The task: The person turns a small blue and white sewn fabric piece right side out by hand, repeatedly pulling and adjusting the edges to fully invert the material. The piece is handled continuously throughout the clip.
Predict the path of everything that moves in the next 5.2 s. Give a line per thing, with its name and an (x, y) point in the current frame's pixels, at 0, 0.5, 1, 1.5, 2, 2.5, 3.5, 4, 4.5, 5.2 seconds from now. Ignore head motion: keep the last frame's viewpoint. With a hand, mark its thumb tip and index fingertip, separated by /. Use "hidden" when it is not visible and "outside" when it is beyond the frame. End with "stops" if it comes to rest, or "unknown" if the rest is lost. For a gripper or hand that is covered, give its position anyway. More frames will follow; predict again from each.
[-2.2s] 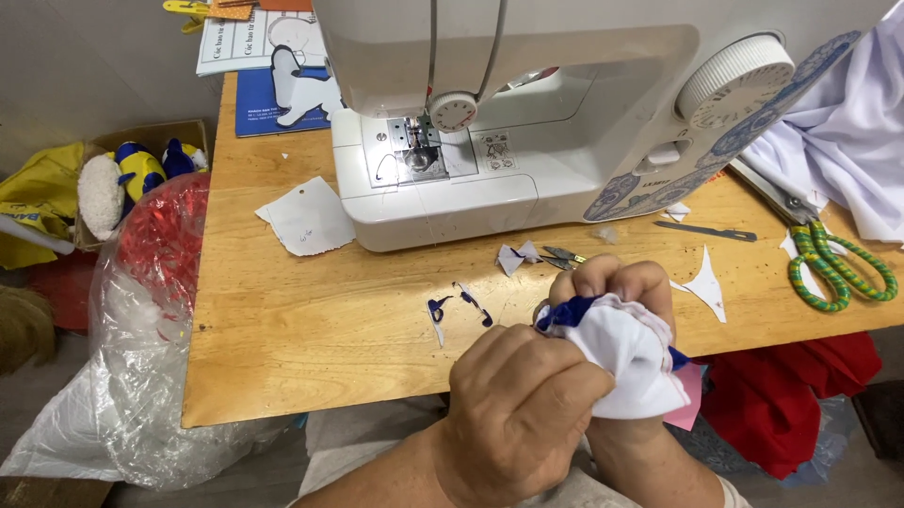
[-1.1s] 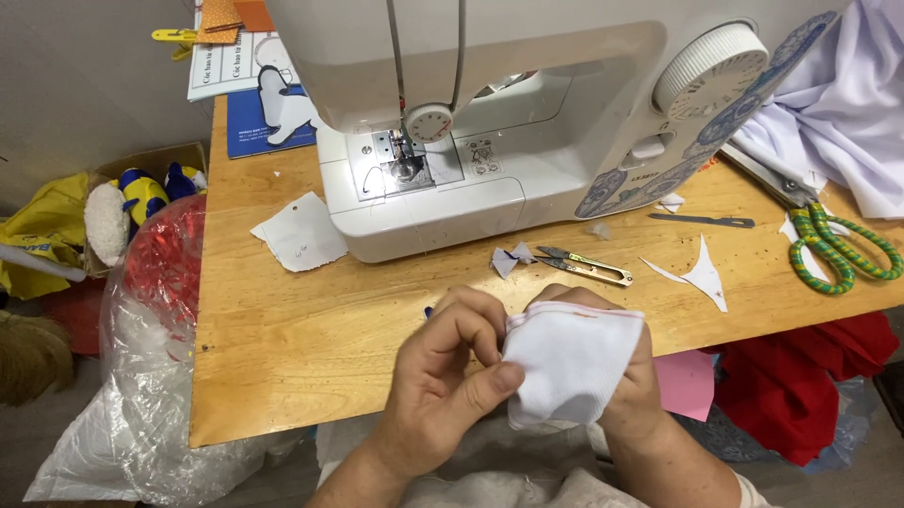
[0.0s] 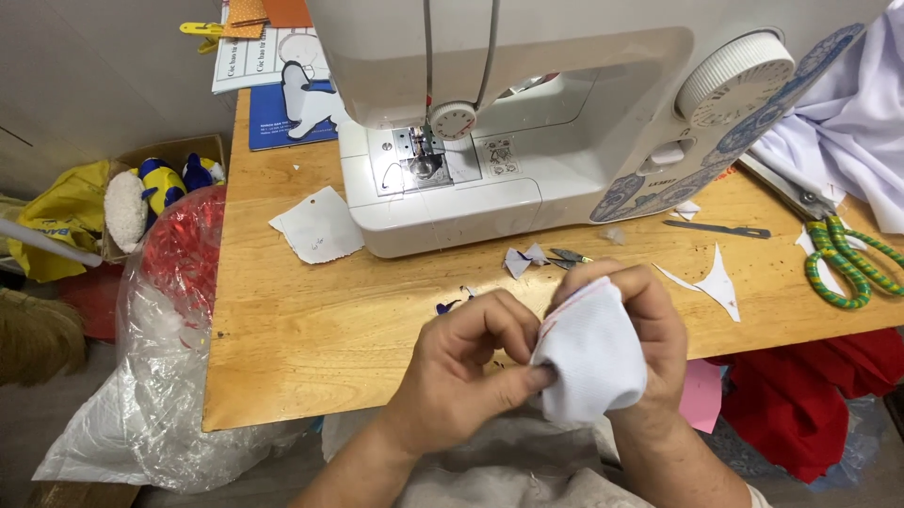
blue and white sewn fabric piece: (590, 351) (580, 375) (569, 374) (520, 375) (564, 352) (519, 332) (491, 290) (514, 275) (508, 281) (509, 283)
left hand: (547, 375)/(516, 364) (552, 385)/(551, 337) (571, 387)/(548, 353) (492, 326)/(480, 333) (544, 375)/(533, 344) (511, 327)/(487, 301) (481, 295)/(472, 265) (491, 295)/(497, 264) (488, 300)/(479, 292) (483, 314)/(480, 316)
right hand: (592, 334)/(593, 318) (586, 336)/(596, 329) (567, 332)/(587, 330) (548, 381)/(541, 335) (568, 340)/(586, 324) (568, 355)/(548, 325) (507, 296)/(510, 270) (523, 284)/(535, 264) (508, 292)/(533, 298) (512, 301)/(536, 293)

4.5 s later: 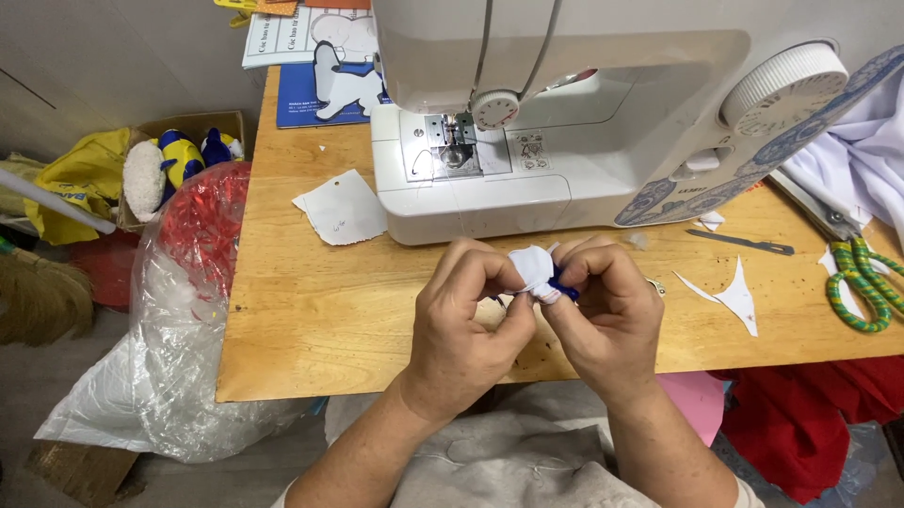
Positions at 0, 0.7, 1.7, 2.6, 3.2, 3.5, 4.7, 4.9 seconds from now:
blue and white sewn fabric piece: (540, 275) (542, 277) (597, 309) (576, 282) (576, 308) (554, 335) (553, 311) (564, 319)
left hand: (518, 292)/(512, 283) (513, 306)/(512, 307) (553, 328)/(550, 303) (494, 290)/(482, 287) (510, 311)/(532, 265) (528, 279)/(532, 271) (537, 306)/(529, 282) (540, 309)/(525, 302)
right hand: (537, 286)/(564, 294) (541, 295)/(568, 289) (556, 322)/(616, 295) (604, 262)/(650, 261) (592, 259)/(622, 257) (552, 282)/(601, 320) (540, 316)/(586, 261) (579, 281)/(580, 295)

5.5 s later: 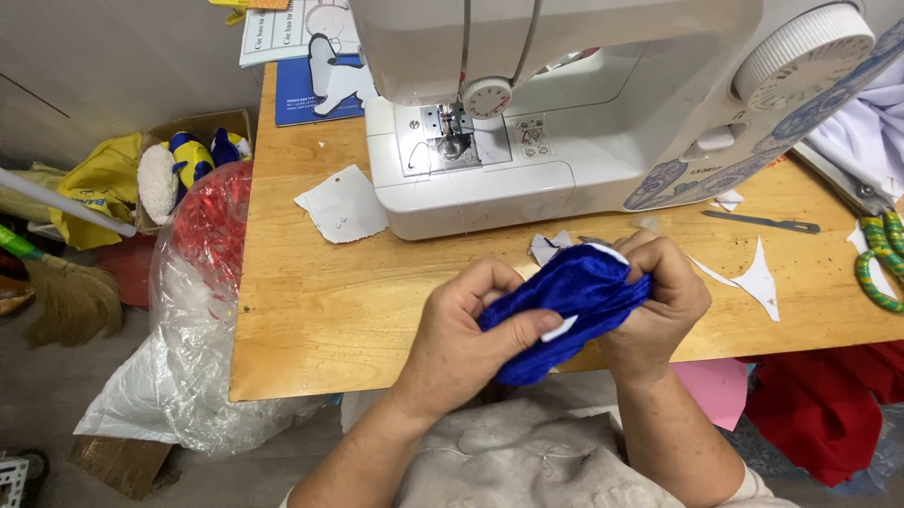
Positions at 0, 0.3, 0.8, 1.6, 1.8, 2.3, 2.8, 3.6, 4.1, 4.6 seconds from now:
blue and white sewn fabric piece: (566, 306) (570, 305) (605, 313) (567, 343) (578, 343) (579, 329) (567, 327) (536, 319) (511, 292) (504, 321)
left hand: (554, 315)/(528, 304) (559, 330)/(530, 299) (579, 341)/(546, 328) (545, 281)/(542, 275) (555, 293)/(545, 290) (547, 284)/(547, 270) (536, 269)/(529, 242) (494, 220)/(492, 242) (473, 208)/(475, 232) (506, 224)/(494, 231)
right hand: (582, 260)/(626, 296) (598, 252)/(635, 276) (630, 242)/(665, 265) (567, 292)/(581, 259) (576, 278)/(592, 270) (578, 264)/(600, 261) (577, 265)/(593, 260) (565, 279)/(587, 256) (523, 322)/(527, 285) (542, 415)/(536, 403)

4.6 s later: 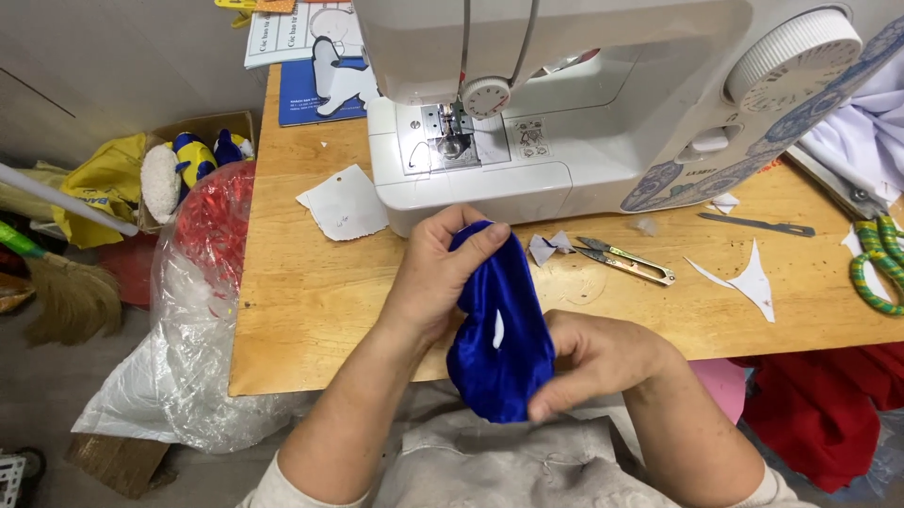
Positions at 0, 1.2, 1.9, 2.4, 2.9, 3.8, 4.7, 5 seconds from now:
blue and white sewn fabric piece: (500, 322) (541, 298) (542, 279) (549, 304) (555, 274) (553, 317) (550, 318) (551, 327)
left hand: (502, 227)/(491, 234) (482, 269)/(515, 270) (484, 276)/(494, 230) (487, 273)/(522, 263) (494, 325)/(515, 316) (532, 293)/(525, 299) (537, 296)/(518, 269) (541, 303)/(528, 290)
right hand: (536, 414)/(530, 403) (552, 326)/(530, 313) (547, 315)/(526, 294) (558, 355)/(533, 330) (561, 349)/(549, 312) (588, 315)/(541, 274) (585, 275)/(547, 267) (594, 275)/(533, 282)

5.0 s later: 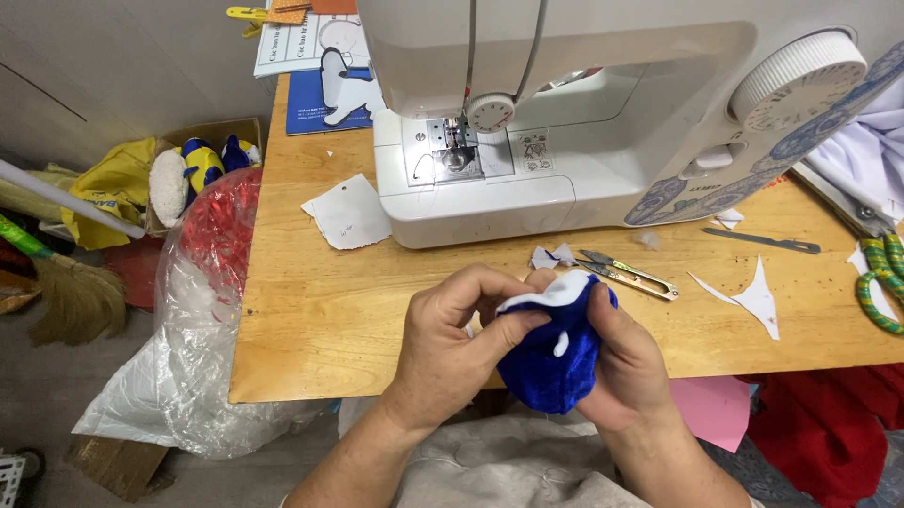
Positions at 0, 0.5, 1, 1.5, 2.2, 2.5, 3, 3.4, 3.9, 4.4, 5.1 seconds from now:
blue and white sewn fabric piece: (554, 339) (488, 320) (505, 271) (516, 299) (527, 306) (535, 287) (555, 285) (562, 285) (556, 285) (531, 289) (533, 282)
left hand: (544, 315)/(531, 302) (463, 226)/(465, 235) (488, 289)/(473, 222) (490, 265)/(493, 225) (501, 261)/(516, 246) (500, 278)/(513, 249) (531, 318)/(510, 249) (523, 310)/(518, 279) (517, 301)/(508, 275) (506, 304)/(496, 278) (477, 291)/(466, 257)
right hand: (598, 287)/(537, 293) (531, 357)/(520, 363) (533, 308)/(519, 312) (539, 369)/(523, 357) (549, 360)/(526, 350) (561, 316)/(533, 304) (557, 326)/(559, 316) (572, 314)/(540, 277) (544, 288)/(537, 280) (564, 274)/(517, 274) (544, 315)/(532, 303)

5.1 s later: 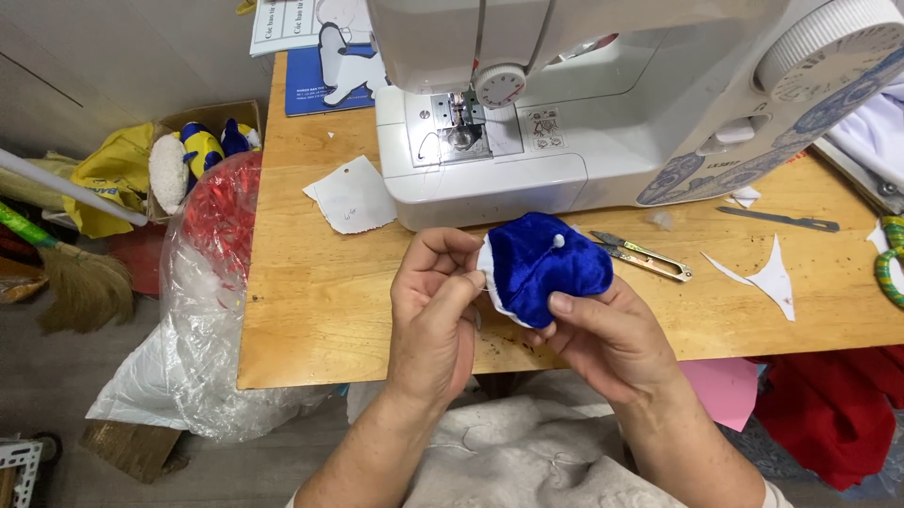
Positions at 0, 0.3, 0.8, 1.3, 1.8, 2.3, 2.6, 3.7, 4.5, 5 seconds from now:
blue and white sewn fabric piece: (544, 268) (546, 276) (551, 267) (557, 269) (544, 271) (540, 282) (553, 277) (563, 283) (556, 280) (550, 280)
left hand: (486, 278)/(474, 243) (485, 277)/(477, 242) (481, 271)/(481, 244) (489, 283)/(506, 248) (526, 285)/(522, 249) (511, 275)/(501, 275) (523, 279)/(524, 275) (531, 292)/(532, 296) (525, 276)/(528, 276) (522, 273)/(525, 279)
right hand: (555, 302)/(542, 290) (554, 305)/(538, 288) (564, 286)/(545, 275) (566, 306)/(554, 286) (571, 292)/(556, 281) (576, 272)/(555, 289) (552, 304)/(545, 296) (541, 314)/(552, 304) (551, 291)/(543, 275) (548, 292)/(529, 274)

